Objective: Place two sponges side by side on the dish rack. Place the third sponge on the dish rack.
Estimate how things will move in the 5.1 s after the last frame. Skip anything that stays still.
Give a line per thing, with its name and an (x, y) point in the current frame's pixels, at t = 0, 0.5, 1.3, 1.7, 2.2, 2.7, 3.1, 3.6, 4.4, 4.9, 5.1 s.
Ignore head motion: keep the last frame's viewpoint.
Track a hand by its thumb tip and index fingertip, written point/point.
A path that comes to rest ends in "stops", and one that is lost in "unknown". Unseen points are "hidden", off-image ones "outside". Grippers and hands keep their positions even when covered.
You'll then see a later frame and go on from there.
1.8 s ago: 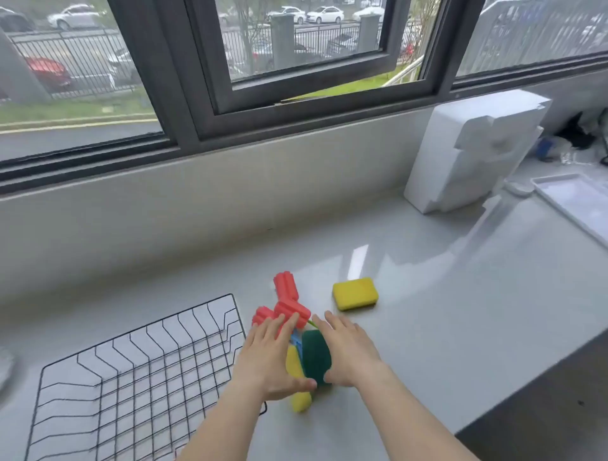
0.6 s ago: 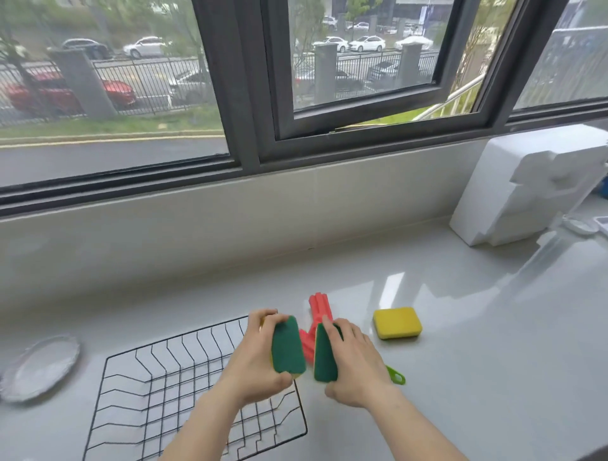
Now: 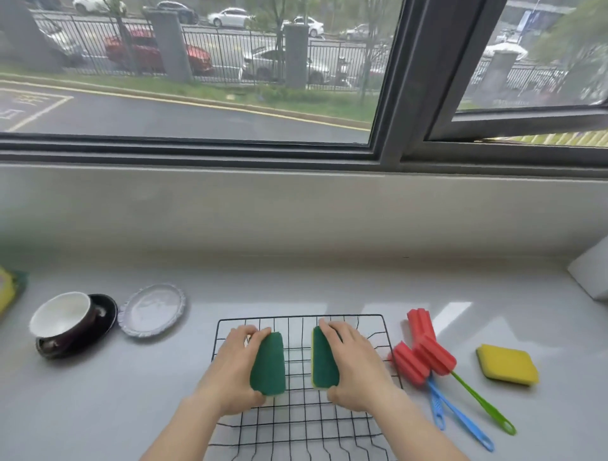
green and yellow sponge: (268, 364) (255, 365) (260, 360) (256, 353) (251, 355) stops
green and yellow sponge: (324, 357) (293, 367) (283, 361) stops
green and yellow sponge: (507, 364) (507, 364) (507, 364) (507, 364) (507, 364) (507, 364) (507, 364) (514, 363) (424, 318) (329, 337) (322, 352)
left hand: (267, 397)/(270, 327) (242, 381)/(252, 341) (236, 378)/(250, 348) (269, 381)/(279, 344) (280, 374)/(278, 344) (425, 325)/(418, 323) (507, 346)/(481, 331) (527, 350)/(482, 336) (423, 294)/(412, 289) (319, 315)/(324, 303) (304, 330)/(306, 311)
right hand: (327, 388)/(323, 318) (299, 391)/(291, 332) (294, 377)/(281, 337) (293, 386)/(283, 347) (306, 378)/(301, 347) (457, 341)/(451, 327) (533, 364)/(539, 346) (534, 368)/(538, 354) (451, 313)/(445, 323) (334, 344)/(340, 323) (330, 360)/(339, 337)

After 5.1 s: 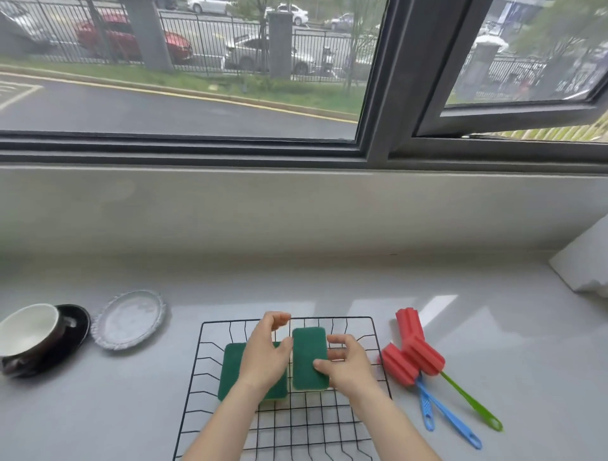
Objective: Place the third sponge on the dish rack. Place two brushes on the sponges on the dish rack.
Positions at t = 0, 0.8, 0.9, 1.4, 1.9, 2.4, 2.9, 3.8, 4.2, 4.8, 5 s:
red sponge brush with green handle: (445, 375) (445, 375) (445, 375) (445, 375) (445, 375) (445, 375) (447, 367) (334, 341) (279, 394) (289, 409) (282, 403)
red sponge brush with blue handle: (421, 387) (421, 387) (421, 387) (421, 387) (421, 387) (421, 387) (426, 370) (319, 354) (268, 410) (267, 441) (267, 442)
left hand: (290, 338)/(292, 319) (309, 387)/(303, 338) (308, 387)/(301, 339) (300, 382)/(294, 339) (382, 336)/(382, 329) (432, 387)/(405, 331) (430, 365)/(404, 325) (315, 357)/(287, 314) (241, 411)/(225, 393) (228, 442)/(228, 444) (225, 444)/(228, 447)
right hand: (317, 368)/(327, 343) (317, 367)/(325, 343) (315, 369)/(316, 341) (309, 373)/(302, 350) (402, 339)/(398, 334) (465, 390)/(459, 363) (455, 382)/(452, 380) (342, 367)/(336, 354) (288, 418)/(282, 411) (291, 418)/(280, 416) (293, 410)/(274, 407)

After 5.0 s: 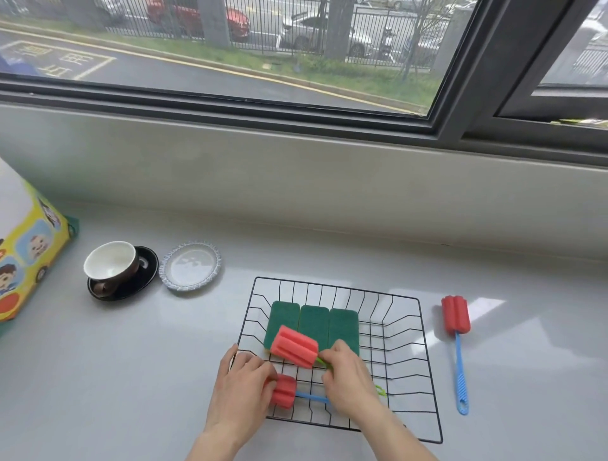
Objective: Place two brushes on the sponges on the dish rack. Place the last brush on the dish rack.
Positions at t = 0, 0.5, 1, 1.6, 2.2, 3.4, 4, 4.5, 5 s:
red sponge brush with green handle: (322, 362) (305, 366) (306, 370) (306, 368) (312, 369) stops
red sponge brush with blue handle: (458, 342) (458, 342) (458, 342) (458, 342) (458, 342) (458, 342) (456, 316) (385, 313) (318, 366)
left hand: (271, 385)/(273, 388) (274, 392)/(272, 372) (281, 381)/(285, 356) (288, 371)/(284, 350) (321, 357)/(311, 319) (486, 338)/(455, 338) (471, 312)/(463, 311) (373, 293)/(360, 272) (280, 348)/(279, 327)
right hand: (334, 369)/(316, 363) (329, 371)/(307, 359) (324, 376)/(305, 364) (319, 368)/(310, 366) (340, 359)/(340, 340) (490, 374)/(486, 353) (471, 339)/(471, 321) (401, 340)/(390, 322) (349, 378)/(325, 367)

